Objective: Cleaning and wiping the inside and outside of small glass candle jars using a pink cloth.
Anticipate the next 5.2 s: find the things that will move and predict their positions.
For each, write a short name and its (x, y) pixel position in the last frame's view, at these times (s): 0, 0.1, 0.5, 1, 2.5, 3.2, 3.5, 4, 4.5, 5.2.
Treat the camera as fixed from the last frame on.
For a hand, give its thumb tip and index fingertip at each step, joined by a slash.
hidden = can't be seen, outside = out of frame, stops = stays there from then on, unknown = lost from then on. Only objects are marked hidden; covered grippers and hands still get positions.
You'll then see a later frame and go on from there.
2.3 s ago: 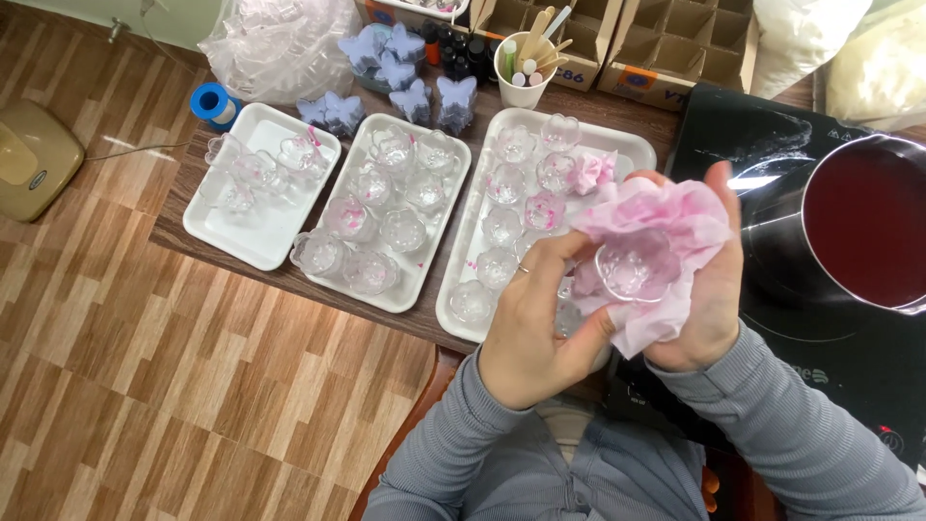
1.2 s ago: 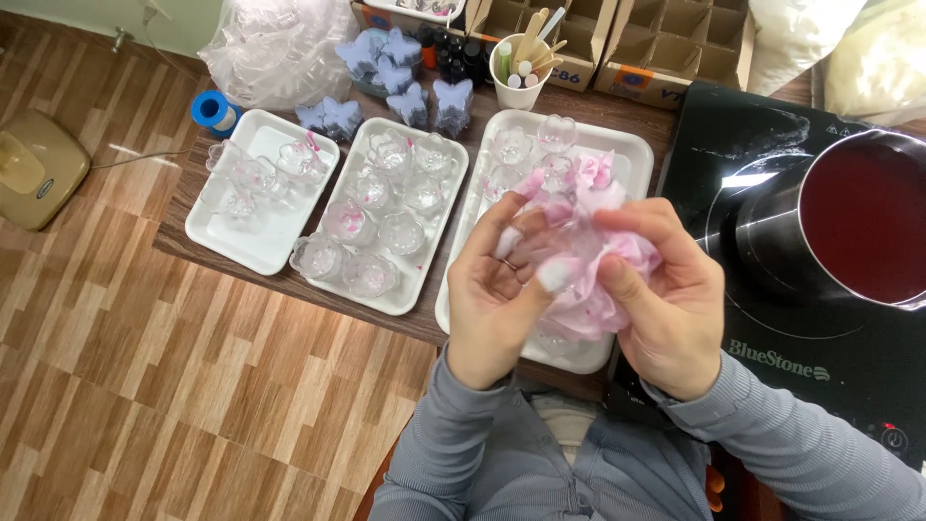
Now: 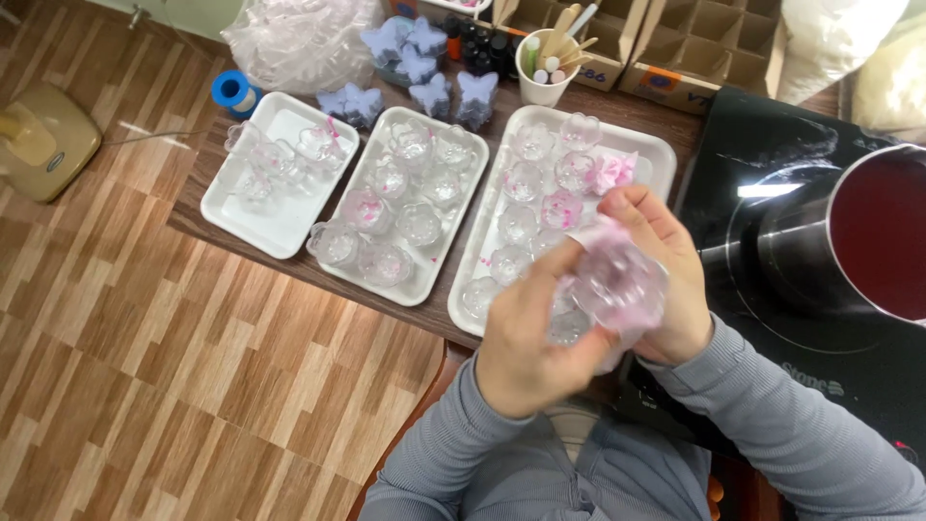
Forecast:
pink cloth: (625, 297) (597, 308) (491, 237) (306, 129) (309, 157) (722, 245) (796, 273) (725, 257) (717, 306) (712, 301)
small flower-shaped glass jar: (615, 282) (574, 258) (443, 228) (292, 161) hidden (324, 218) stops
small flower-shaped glass jar: (255, 187) (255, 187) (255, 187) (235, 185) (244, 171) (599, 245) (647, 255) (672, 277) (679, 278) (666, 286)
left hand: (617, 317)/(582, 233) (572, 285)/(540, 216) (452, 259)/(405, 210) (262, 204)/(190, 180) (264, 180)/(168, 139) (636, 297)/(581, 196) (667, 286)/(634, 200) (703, 302)/(666, 210) (689, 322)/(664, 235) (668, 301)/(667, 230)
right hand: (629, 199)/(610, 208) (613, 199)/(597, 202) (463, 220)/(454, 196) (302, 140)/(293, 126) (265, 119)/(264, 100) (779, 192)/(779, 146) (902, 219)/(882, 189) (757, 257)/(760, 236) (784, 305)/(742, 274) (728, 311)/(734, 264)

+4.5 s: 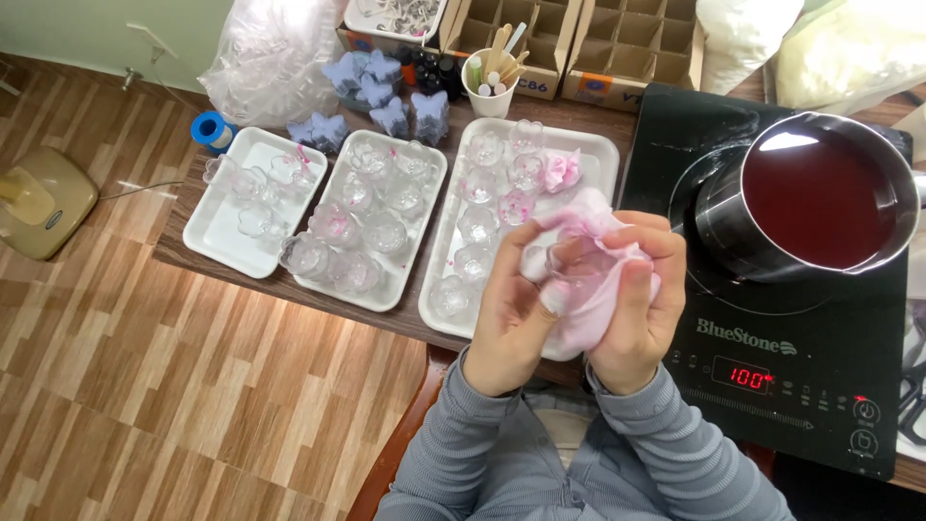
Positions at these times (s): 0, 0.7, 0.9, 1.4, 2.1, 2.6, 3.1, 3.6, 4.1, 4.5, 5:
pink cloth: (593, 275) (588, 270) (600, 272) (603, 275) (603, 277) (593, 282) (598, 274) (604, 264) (610, 269) (578, 322) (584, 315)
left hand: (566, 289)/(550, 219) (551, 273)/(559, 217) (543, 273)/(556, 226) (549, 264)/(564, 227) (568, 287)/(567, 232) (547, 276)/(546, 218) (552, 272)/(555, 213) (570, 294)/(566, 243) (577, 299)/(556, 227) (587, 303)/(547, 239) (596, 296)/(542, 238)
right hand: (639, 265)/(616, 246) (597, 276)/(606, 237) (597, 293)/(616, 239) (605, 286)/(625, 234) (614, 275)/(610, 246) (581, 290)/(602, 235) (586, 289)/(606, 229) (620, 282)/(616, 227) (610, 279)/(614, 242) (611, 266)/(566, 247) (606, 271)/(571, 251)

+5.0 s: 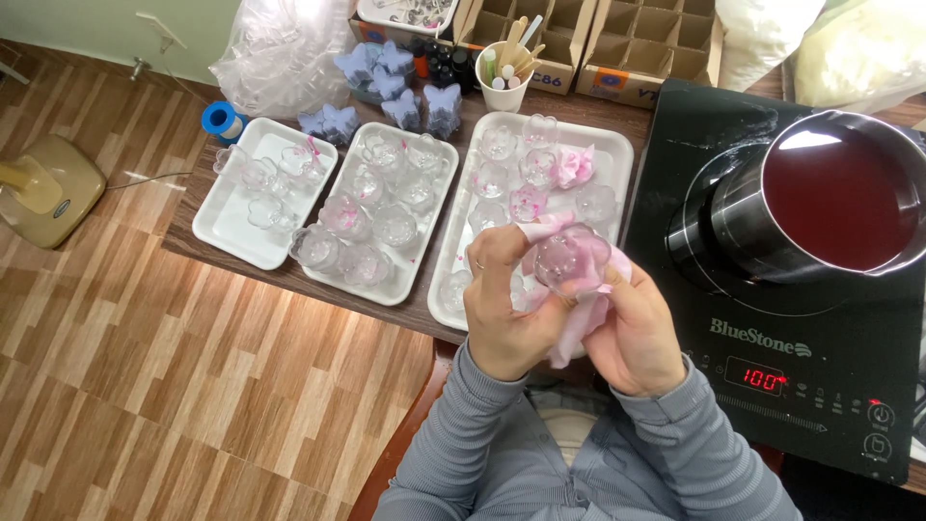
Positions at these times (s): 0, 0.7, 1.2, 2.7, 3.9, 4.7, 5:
pink cloth: (586, 304) (579, 294) (625, 282) (428, 120) (247, 151) (348, 107) (462, 172)
small flower-shaped glass jar: (265, 211) (265, 211) (265, 211) (265, 211) (263, 198) (305, 169) (435, 184)
small flower-shaped glass jar: (570, 260) (567, 268) (478, 240) (416, 139) (430, 131) stops
left hand: (598, 284)/(543, 224) (570, 277)/(535, 245) (494, 263)/(435, 210) (344, 196)/(315, 156) (282, 207)/(227, 180) (314, 189)/(253, 128) (447, 202)/(388, 129)
right hand: (608, 259)/(573, 239) (595, 253)/(569, 237) (649, 240)/(606, 239) (424, 125)/(443, 124) (221, 158)/(245, 155) (365, 18)/(334, 53) (490, 144)/(452, 117)

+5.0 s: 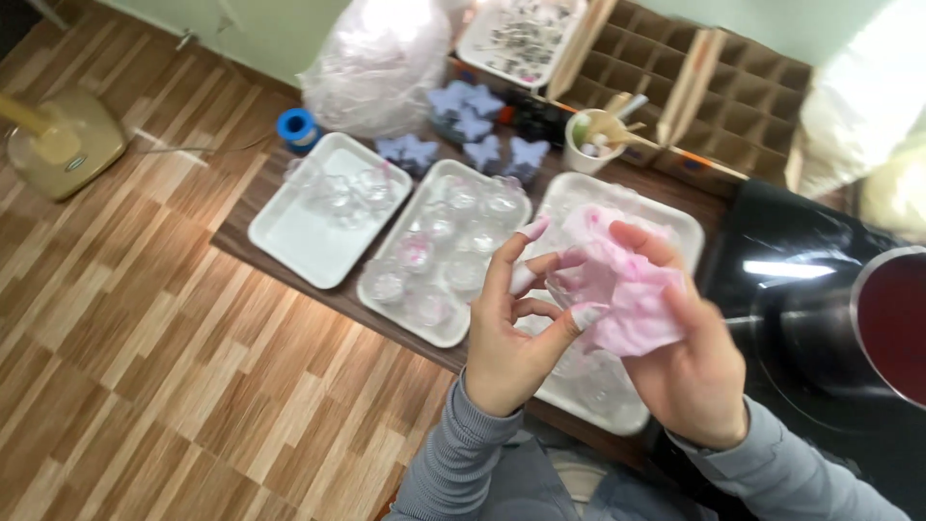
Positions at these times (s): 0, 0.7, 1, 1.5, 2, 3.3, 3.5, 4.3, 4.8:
pink cloth: (625, 289) (765, 353) (751, 348) (742, 352) (723, 349) (527, 198) (513, 199) (420, 155) (420, 148)
small flower-shaped glass jar: (576, 282) (703, 360) (705, 360) (708, 342) (674, 352) (524, 223) (514, 224) (509, 237) (509, 237)
small glass jar with pink wax traces: (375, 188) (375, 188) (375, 188) (375, 188) (375, 188) (375, 188) (375, 188) (375, 188) (403, 179)
left hand: (595, 309)/(540, 218) (701, 384)/(676, 295) (708, 394)/(687, 300) (702, 378)/(686, 306) (695, 396)/(658, 307) (483, 278)/(452, 234) (448, 282)/(421, 249) (381, 215)/(351, 165) (409, 208)/(384, 161)
right hand: (677, 281)/(616, 228) (786, 360)/(715, 304) (778, 353)/(719, 309) (773, 351)/(727, 297) (729, 371)/(713, 318) (542, 209)/(548, 212) (532, 212)/(537, 209) (419, 167)/(430, 164) (407, 155)/(422, 161)

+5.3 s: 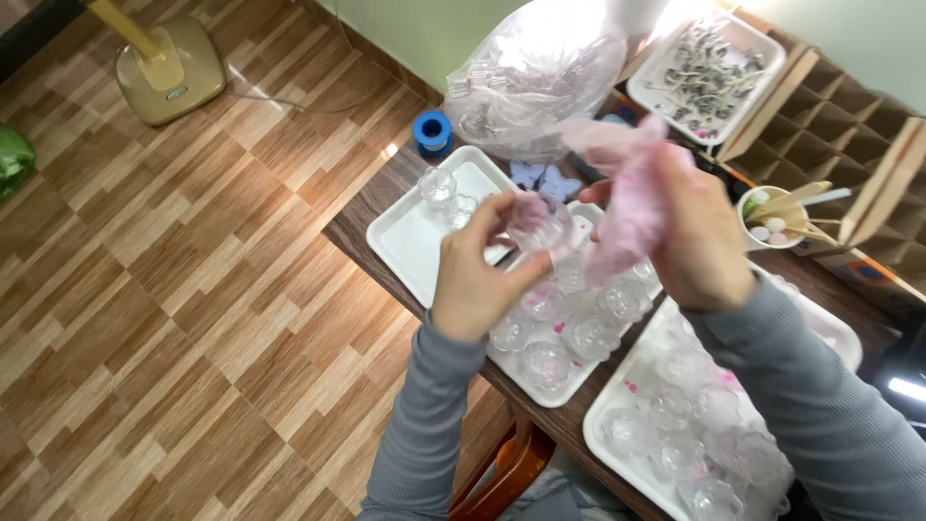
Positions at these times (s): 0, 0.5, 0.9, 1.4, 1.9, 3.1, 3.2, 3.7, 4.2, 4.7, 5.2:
pink cloth: (629, 195) (835, 438) (896, 496) (905, 520) outside outside outside outside outside outside outside
small glass jar with pink wax traces: (537, 226) (744, 427) (845, 464) (851, 491) (841, 489) (853, 502) (853, 503) (845, 493) (828, 474) (857, 512) (838, 502)
left hand: (551, 256)/(527, 198) (749, 468)/(740, 368) (842, 476)/(823, 398) (850, 500)/(850, 434) (853, 510)/(839, 430) outside/(847, 450) outside/(852, 450) outside/(848, 442) outside/(816, 428) outside/(853, 475) outside/(888, 488)
right hand: (669, 144)/(600, 147) outside/(836, 359) (865, 517)/(899, 494) outside outside/(890, 510) outside outside outside/(919, 511) outside/(897, 515) outside/(884, 484) (871, 501)/(806, 461)

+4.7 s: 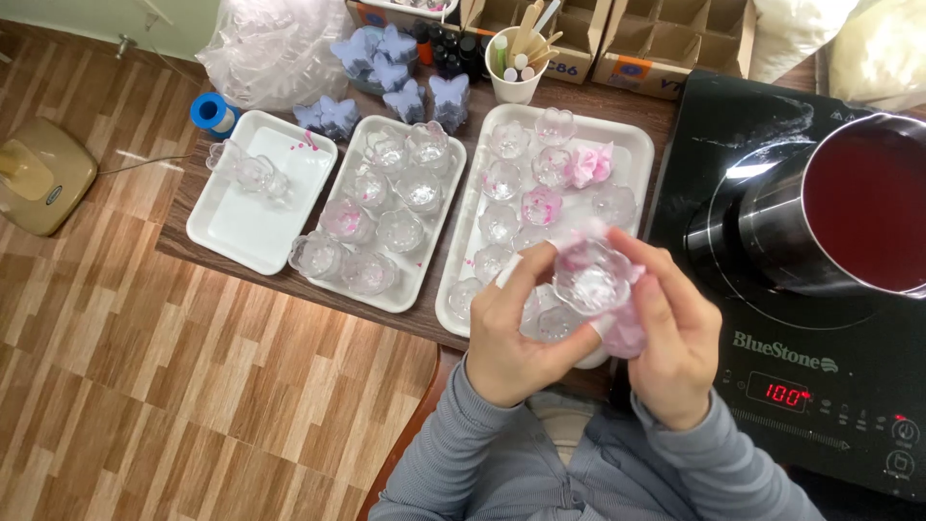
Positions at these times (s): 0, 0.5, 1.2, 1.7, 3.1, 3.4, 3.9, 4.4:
pink cloth: (622, 318) (611, 346) (625, 340) (525, 236) (401, 125) (382, 116) (322, 101) (653, 201)
small glass jar with pink wax traces: (592, 278) (595, 280) (559, 266) (490, 260) (321, 170) (303, 168) stops
small flower-shaped glass jar: (255, 174) (255, 174) (255, 174) (255, 174) (260, 173) (250, 177) (282, 191) (527, 239)
left hand: (599, 320)/(563, 244) (591, 316)/(572, 239) (550, 294)/(539, 257) (478, 282)/(453, 246) (287, 188)/(222, 163) (276, 186)/(213, 167) (312, 238)/(238, 158) (500, 253)/(513, 200)
right hand: (646, 277)/(615, 244) (639, 268)/(587, 259) (631, 268)/(587, 287) (509, 251)/(515, 256) (322, 153)/(332, 145) (298, 140)/(310, 135) (306, 100)/(327, 123) (660, 214)/(642, 128)

